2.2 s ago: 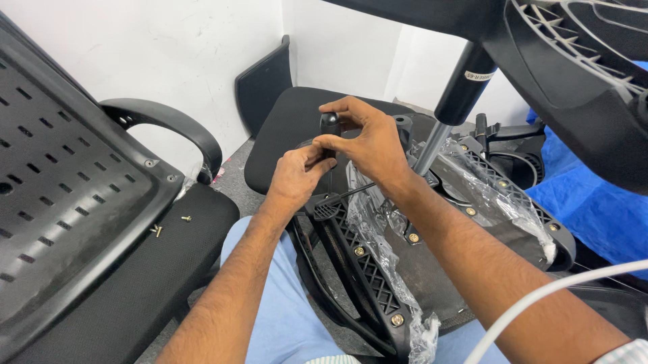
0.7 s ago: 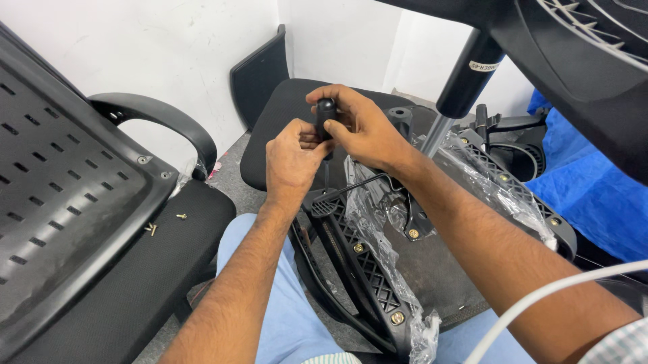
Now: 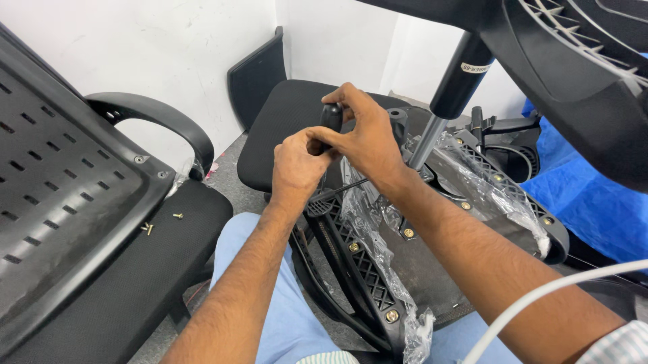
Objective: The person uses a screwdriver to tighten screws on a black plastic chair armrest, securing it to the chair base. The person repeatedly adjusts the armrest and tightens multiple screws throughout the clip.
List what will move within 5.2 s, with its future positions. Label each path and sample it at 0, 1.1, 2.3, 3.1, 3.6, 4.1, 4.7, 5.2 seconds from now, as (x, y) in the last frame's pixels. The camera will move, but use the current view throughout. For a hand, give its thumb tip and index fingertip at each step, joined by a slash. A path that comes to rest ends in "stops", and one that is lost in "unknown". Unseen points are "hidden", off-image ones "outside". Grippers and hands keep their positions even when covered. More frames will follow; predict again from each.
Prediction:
right hand: (310, 134)/(326, 105) (309, 120)/(336, 109) (333, 127)/(318, 103) (319, 125)/(341, 110) (324, 132)/(322, 98) (322, 130)/(318, 97) (307, 131)/(328, 107) (315, 131)/(308, 98)

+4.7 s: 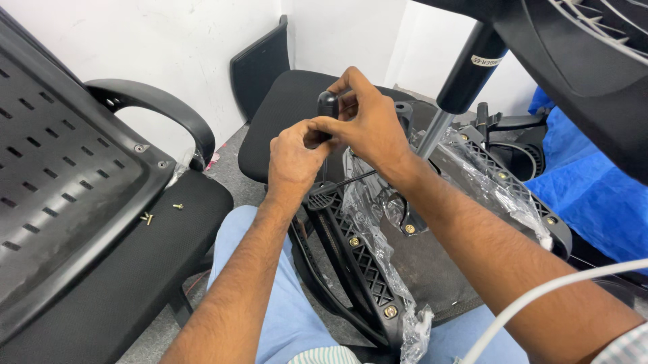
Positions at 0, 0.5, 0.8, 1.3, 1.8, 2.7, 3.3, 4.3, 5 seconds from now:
black-handled screwdriver: (327, 126) (325, 129) (335, 130) (328, 130) (332, 130) (336, 132) (332, 131) (340, 135) (332, 135)
right hand: (312, 122)/(334, 98) (321, 122)/(314, 89) (318, 124)/(342, 99) (327, 125)/(322, 89) (325, 116)/(333, 90) (325, 129)/(333, 97) (340, 131)/(337, 92) (329, 127)/(341, 101) (344, 129)/(323, 105)

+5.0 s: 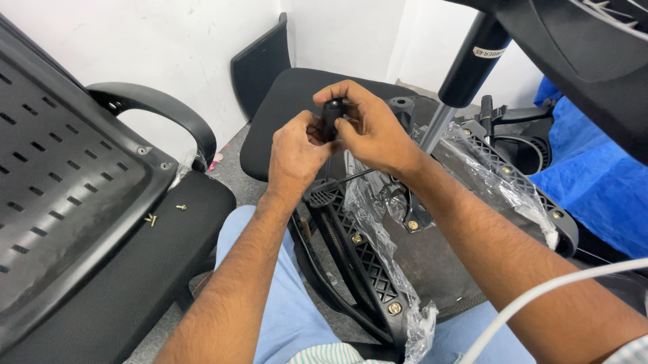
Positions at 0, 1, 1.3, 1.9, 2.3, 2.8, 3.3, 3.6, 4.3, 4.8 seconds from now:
left hand: (344, 143)/(325, 130) (345, 145)/(336, 133) (342, 144)/(338, 132) (339, 142)/(336, 130) (340, 144)/(338, 131) (338, 147)/(340, 136) (342, 147)/(339, 139) stops
right hand: (342, 125)/(320, 101) (321, 123)/(343, 97) (332, 119)/(335, 92) (333, 114)/(331, 89) (328, 124)/(342, 95) (333, 129)/(334, 95) (336, 124)/(340, 95) (338, 127)/(327, 90) (328, 125)/(321, 92) (325, 125)/(331, 93)

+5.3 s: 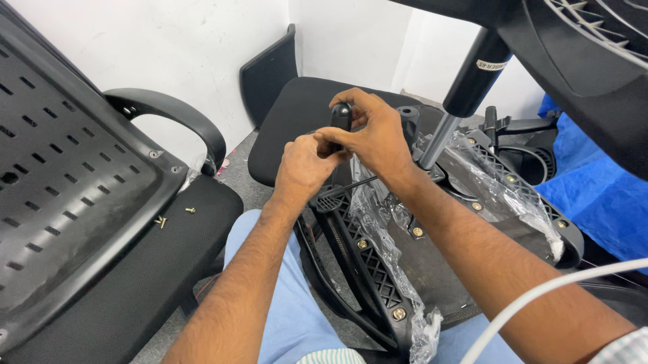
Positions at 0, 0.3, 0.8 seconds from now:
right hand: (320, 135)/(334, 107) (335, 134)/(328, 94) (327, 136)/(340, 108)

